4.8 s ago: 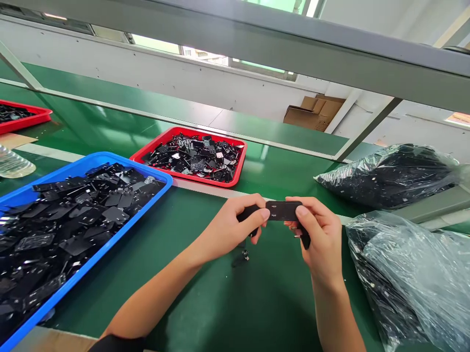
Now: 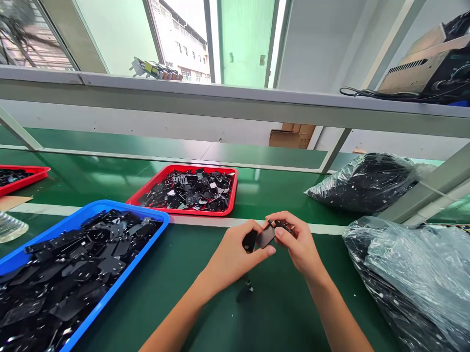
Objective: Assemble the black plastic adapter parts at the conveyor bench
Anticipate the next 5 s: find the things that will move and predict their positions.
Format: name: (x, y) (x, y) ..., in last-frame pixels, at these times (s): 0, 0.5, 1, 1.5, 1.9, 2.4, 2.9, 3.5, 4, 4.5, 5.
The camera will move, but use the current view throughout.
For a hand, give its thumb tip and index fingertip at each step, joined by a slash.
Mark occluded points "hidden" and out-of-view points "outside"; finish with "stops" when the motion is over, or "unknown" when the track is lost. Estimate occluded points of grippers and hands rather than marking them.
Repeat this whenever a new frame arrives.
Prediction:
black pronged adapter plate: (265, 237) (267, 234) (253, 222) (258, 227) (259, 227) (256, 230) (257, 229) (255, 228) (258, 238) (259, 237) (254, 235)
black pronged adapter plate: (283, 227) (287, 229) (267, 233) (273, 229) (274, 227) (270, 227) (271, 232) stops
black pronged adapter plate: (250, 241) (253, 248) (244, 240) (246, 243) (247, 244) (244, 245) (244, 246) (243, 246) (249, 254) (250, 253) (246, 249)
left hand: (273, 249)/(265, 244) (273, 244)/(272, 254) (262, 229)/(264, 238) (266, 235)/(262, 249) (269, 241)/(267, 249) (269, 241)/(268, 250) (267, 242)/(268, 250) (267, 242)/(266, 252) (271, 246)/(269, 254) (269, 245)/(272, 248) (267, 242)/(263, 256)
right hand: (273, 228)/(267, 222) (288, 230)/(278, 212) (273, 228)/(262, 224) (275, 229)/(273, 224) (276, 227)/(273, 221) (272, 229)/(266, 221) (272, 231)/(269, 224) stops

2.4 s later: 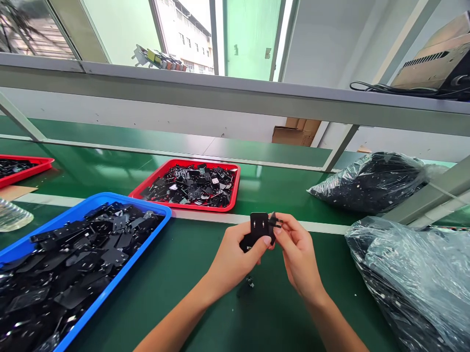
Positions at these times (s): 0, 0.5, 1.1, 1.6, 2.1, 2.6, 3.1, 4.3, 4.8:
black pronged adapter plate: (259, 227) (260, 226) (258, 225) (261, 235) (262, 235) (257, 232) (259, 230) (283, 228) (289, 227)
black pronged adapter plate: (247, 242) (246, 243) (245, 243) (251, 251) (253, 250) (249, 246) (249, 244) (252, 248) (259, 258)
left hand: (272, 239)/(271, 248) (271, 239)/(270, 247) (271, 240)/(269, 249) (274, 244)/(272, 252) (272, 243)/(274, 246) (270, 239)/(266, 253) (273, 242)/(272, 254) (266, 241)/(268, 244) (273, 249)/(277, 248)
right hand: (275, 227)/(270, 219) (276, 229)/(273, 222) (275, 229)/(271, 222) (277, 231)/(272, 224) (275, 229)/(269, 224) (275, 229)/(273, 224) (277, 227)/(279, 224) (287, 218)/(267, 207) (293, 220)/(276, 201)

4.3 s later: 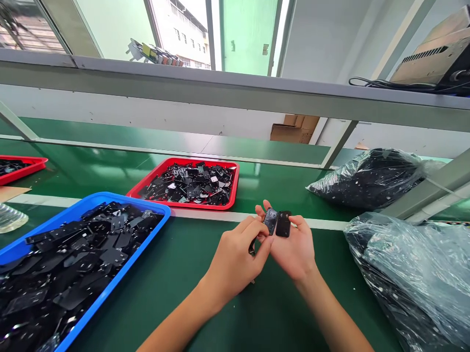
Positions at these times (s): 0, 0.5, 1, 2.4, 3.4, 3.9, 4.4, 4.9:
black pronged adapter plate: (283, 225) (289, 224) (290, 217) (279, 235) (272, 234) (276, 243) (269, 241) (264, 239)
black pronged adapter plate: (270, 221) (277, 220) (281, 225) hidden (274, 230) (278, 239) hidden hidden
black pronged adapter plate: (253, 245) (260, 256) (262, 245) (258, 253) (236, 246) (236, 253) (236, 250) (235, 245)
left hand: (266, 238)/(268, 241) (273, 246)/(278, 245) (274, 245)/(276, 239) (274, 248)/(274, 255) (259, 239)/(268, 235) (259, 248)/(270, 239) (258, 245)/(260, 245) (258, 246)/(257, 250)
right hand: (287, 215)/(267, 204) (293, 217)/(276, 199) (278, 218)/(277, 210) (286, 239)/(277, 223) (289, 241)/(283, 239) (292, 250)/(287, 246) (279, 254)/(275, 249) (275, 250)/(270, 251)

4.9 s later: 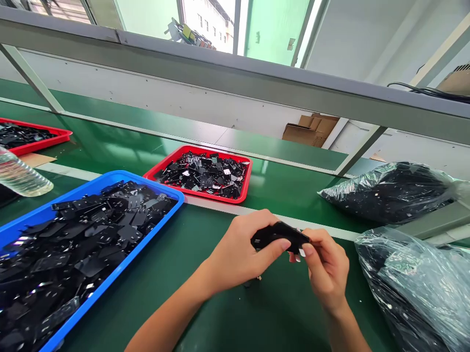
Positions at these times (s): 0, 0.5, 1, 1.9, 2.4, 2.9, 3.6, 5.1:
black pronged adapter plate: (290, 237) (288, 236) (314, 290) (305, 239) hidden hidden (334, 324) (339, 286)
black pronged adapter plate: hidden hidden hidden hidden hidden hidden outside (407, 297)
black pronged adapter plate: (261, 239) (264, 234) (278, 279) hidden hidden hidden hidden (287, 283)
left hand: (287, 243)/(283, 246) (287, 232)/(279, 245) (312, 278)/(296, 292) (295, 227)/(292, 235) unknown
right hand: (300, 249)/(295, 249) (301, 243)/(294, 245) (324, 332)/(322, 290) (362, 325)/(351, 332) outside outside (351, 292)/(331, 323) (430, 303)/(452, 328)

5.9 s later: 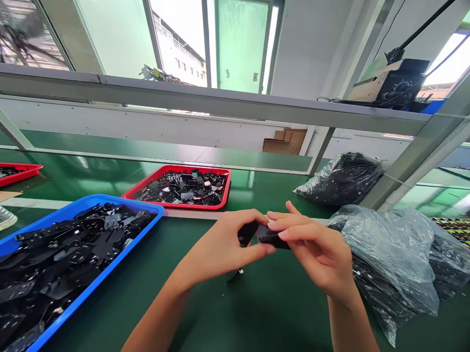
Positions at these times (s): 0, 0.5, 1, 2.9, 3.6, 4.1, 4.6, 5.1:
black pronged adapter plate: (275, 241) (271, 231) (270, 228) hidden outside (187, 337) (217, 289) (238, 312)
black pronged adapter plate: (273, 235) hidden hidden hidden hidden hidden (236, 290) (265, 312)
black pronged adapter plate: (248, 233) (245, 230) (245, 229) hidden hidden outside outside outside
left hand: (275, 249)/(274, 233) (270, 239)/(270, 227) (269, 235)/(269, 227) (79, 262)/(82, 252) (177, 336)/(195, 312) (176, 339)/(192, 324) outside/(190, 301) outside/(231, 304)
right hand: (290, 241)/(279, 241) (289, 227)/(282, 216) (281, 236)/(275, 219) unknown

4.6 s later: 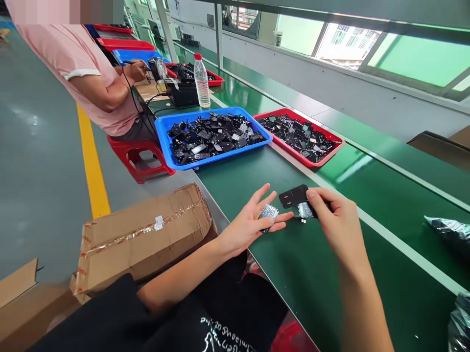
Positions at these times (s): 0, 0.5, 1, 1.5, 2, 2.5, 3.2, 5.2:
black pronged adapter plate: (294, 196) (292, 225) (290, 249) (290, 249) (290, 249) (297, 251) stops
black pronged adapter plate: (307, 209) (312, 240) (316, 266) (314, 261) (312, 262) (307, 256) stops
black pronged adapter plate: (268, 216) (265, 225) (262, 232) (273, 242) (280, 245) (286, 244) stops
left hand: (279, 218)/(274, 186) (262, 230)/(287, 218) (258, 230)/(257, 228) (272, 246)/(276, 227) (282, 250)/(293, 236) (286, 247)/(300, 229) (250, 215)/(249, 217) (247, 217)/(250, 218)
right hand: (309, 191)/(299, 192) (306, 245)/(298, 235) (321, 273)/(319, 260) (313, 276)/(316, 254) (310, 282)/(314, 270) (314, 280)/(320, 275) (359, 340)/(352, 335) (282, 263)/(305, 237)

